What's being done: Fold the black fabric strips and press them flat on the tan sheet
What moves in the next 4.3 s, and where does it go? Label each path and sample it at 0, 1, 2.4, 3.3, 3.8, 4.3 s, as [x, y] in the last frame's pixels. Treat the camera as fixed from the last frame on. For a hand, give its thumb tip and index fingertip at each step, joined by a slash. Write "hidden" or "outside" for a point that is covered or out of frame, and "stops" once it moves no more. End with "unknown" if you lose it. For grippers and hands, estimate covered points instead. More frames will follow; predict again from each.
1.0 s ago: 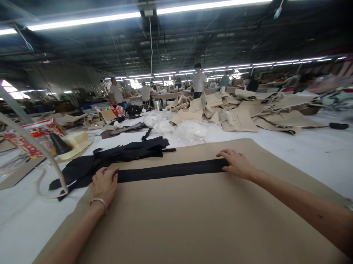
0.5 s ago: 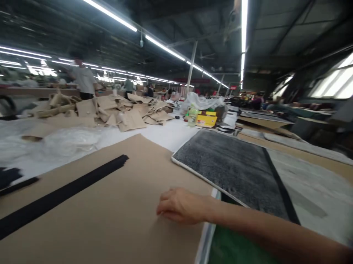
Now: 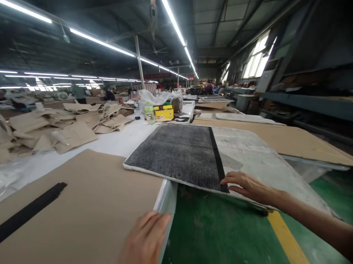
black fabric strip: [216, 153] [219, 152] [235, 103] [204, 123] [176, 141] outside
left hand: [177, 226]/[189, 212] [218, 199]/[229, 186] [231, 197]/[231, 192] [230, 197]/[229, 194] [118, 158]/[117, 156] unknown
right hand: [235, 187]/[228, 186] [238, 188]/[234, 191] [272, 75]/[272, 73] unknown

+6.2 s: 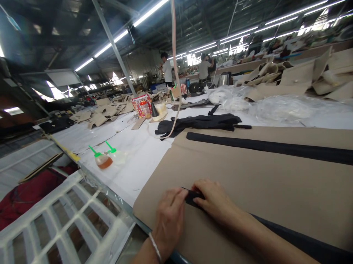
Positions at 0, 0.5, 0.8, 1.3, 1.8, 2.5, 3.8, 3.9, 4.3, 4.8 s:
black fabric strip: [262, 223] [261, 220] [265, 221] [262, 221] [257, 217] [249, 216] [242, 213] stops
right hand: [207, 199]/[202, 196] [203, 195]/[198, 195] [203, 196]/[198, 193] [200, 192]/[195, 192] [201, 192]/[194, 193] [199, 192]/[192, 194] [200, 193]/[190, 193] [201, 193]/[190, 192] [202, 193]/[189, 190] [197, 196]/[190, 192]

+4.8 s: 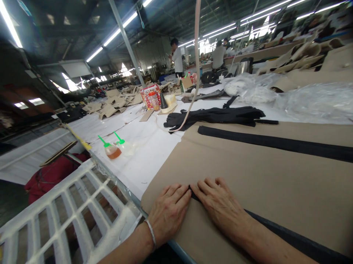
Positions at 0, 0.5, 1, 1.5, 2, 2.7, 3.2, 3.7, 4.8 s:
black fabric strip: [262, 221] [267, 224] [288, 234] [291, 233] [302, 240] outside outside outside outside
left hand: [193, 204]/[201, 193] [192, 204]/[201, 195] [189, 201]/[202, 191] [194, 196]/[206, 191] [197, 198]/[213, 195] [213, 200]/[231, 199] [254, 232]/[280, 227] [250, 230]/[285, 229] outside
right hand: [209, 196]/[200, 191] [212, 193]/[201, 187] [218, 198]/[216, 202] [222, 202]/[218, 204] [239, 211]/[233, 214] [288, 236]/[275, 233] [319, 252]/[315, 256] outside unknown

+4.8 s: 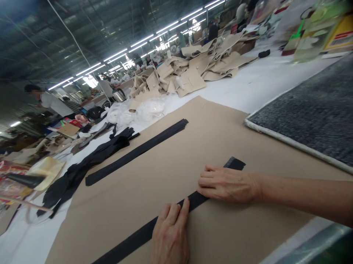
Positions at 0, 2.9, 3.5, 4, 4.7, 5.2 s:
black fabric strip: [174, 213] [168, 169] [157, 152] [169, 133] stops
left hand: [185, 221]/[195, 199] [91, 215]/[98, 209] [113, 170]/[119, 160] [134, 171]/[137, 164] unknown

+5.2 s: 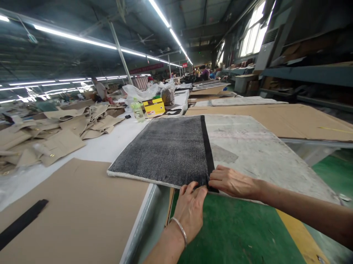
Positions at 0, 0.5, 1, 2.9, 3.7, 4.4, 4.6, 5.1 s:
left hand: [205, 202]/[216, 191] [214, 209]/[219, 197] [216, 214]/[216, 203] unknown
right hand: [220, 186]/[224, 192] [249, 124]/[247, 124] unknown

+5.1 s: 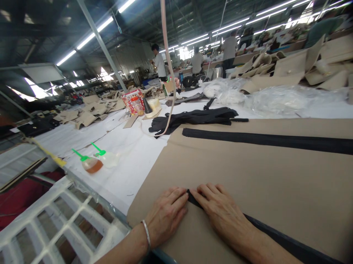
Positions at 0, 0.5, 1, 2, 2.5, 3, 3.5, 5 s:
black fabric strip: [258, 224] [256, 223] [265, 226] [296, 246] [296, 245] [305, 250] outside outside
left hand: [191, 207]/[200, 197] [189, 207]/[198, 198] [190, 205]/[199, 198] [197, 202]/[212, 196] [197, 204]/[213, 197] [198, 205]/[219, 200] [228, 217]/[248, 214] [223, 240]/[236, 227]
right hand: [210, 201]/[198, 195] [211, 201]/[197, 194] [214, 197]/[204, 193] [231, 209]/[221, 208] [230, 211]/[223, 211] [251, 222]/[242, 224] [279, 231]/[258, 226] [259, 220]/[243, 218]

